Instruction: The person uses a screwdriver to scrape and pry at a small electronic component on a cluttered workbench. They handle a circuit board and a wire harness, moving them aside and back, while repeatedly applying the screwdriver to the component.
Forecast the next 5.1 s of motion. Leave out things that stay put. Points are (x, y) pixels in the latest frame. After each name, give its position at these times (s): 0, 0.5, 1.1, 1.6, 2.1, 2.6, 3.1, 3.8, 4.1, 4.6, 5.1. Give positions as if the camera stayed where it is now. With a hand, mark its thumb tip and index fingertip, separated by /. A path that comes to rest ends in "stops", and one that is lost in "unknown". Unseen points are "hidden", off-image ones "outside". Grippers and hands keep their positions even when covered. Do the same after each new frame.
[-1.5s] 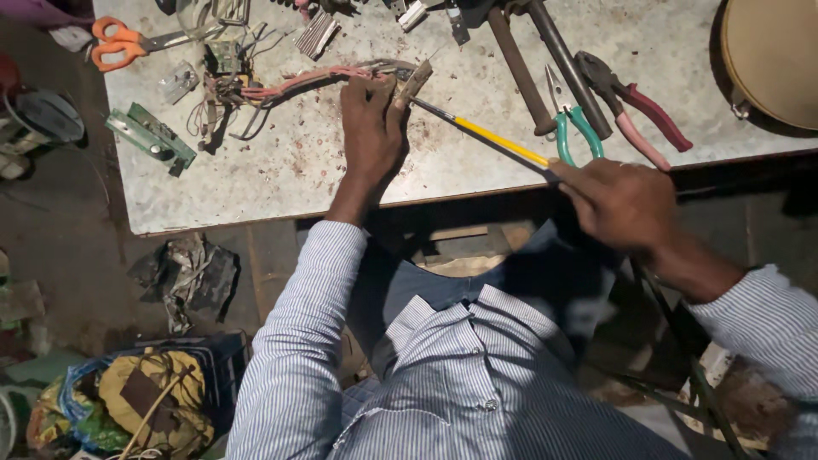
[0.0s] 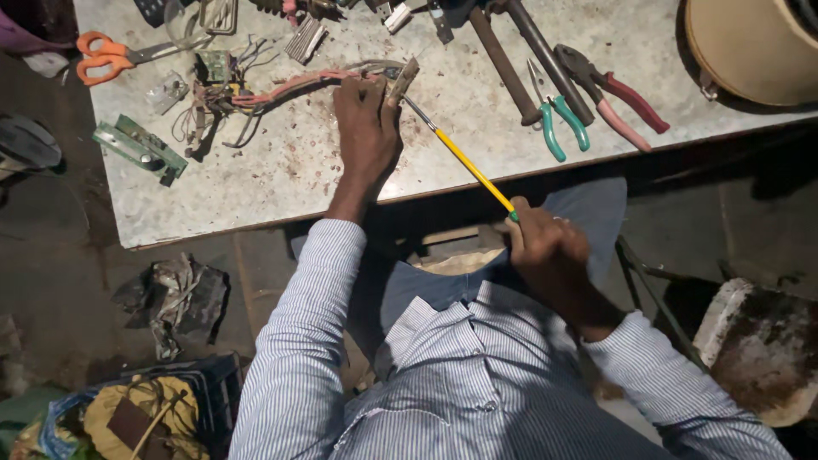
yellow screwdriver with green handle: (476, 172) (494, 171) (481, 177) (480, 180) (478, 178) (473, 179) (475, 180) (481, 173) (486, 166) (472, 180) (486, 180)
left hand: (393, 103)/(386, 83) (394, 103)/(390, 84) (409, 113)/(387, 85) (407, 113)/(387, 84) (394, 102)/(391, 89) (387, 99)/(390, 87) (387, 99)/(388, 86) (388, 98)/(389, 87) (390, 97)/(390, 85) (393, 97)/(391, 85) (399, 92)/(396, 80)
right hand: (514, 226)/(520, 206) (535, 224)/(531, 199) (522, 225)/(514, 204) (519, 228)/(513, 207) (527, 212)/(510, 232) (510, 234)/(509, 228) (508, 226)/(507, 214) (537, 212)/(510, 214) (533, 213)/(535, 187) (520, 246)/(501, 233) (531, 229)/(511, 222)

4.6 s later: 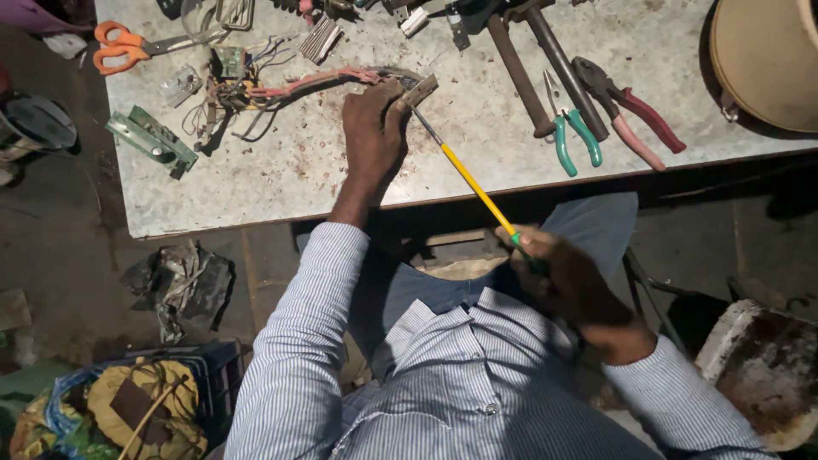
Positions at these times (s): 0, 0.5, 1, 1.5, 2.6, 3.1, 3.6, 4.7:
yellow screwdriver with green handle: (477, 188) (490, 188) (486, 182) (486, 185) (513, 143) (507, 111) stops
small component with attached wire harness: (323, 77) (325, 78) (325, 78) (327, 79) (317, 76) (335, 65) (326, 74) (324, 79)
pliers with red and pink handles: (619, 105) (619, 105) (619, 105) (619, 105) (619, 105) (619, 105) (656, 81) (471, 158)
left hand: (401, 101)/(399, 89) (408, 96)/(405, 84) (411, 94)/(408, 82) (410, 94)/(408, 83) (394, 68)/(398, 65) (406, 68)/(405, 58) (399, 72)/(399, 76) (410, 117)/(412, 79)
right hand: (524, 257)/(505, 243) (535, 240)/(515, 231) (520, 236)/(522, 226) (522, 237)/(499, 240) (550, 204)/(550, 179) (538, 162)/(546, 140) (643, 118)/(676, 74) (482, 175)/(472, 177)

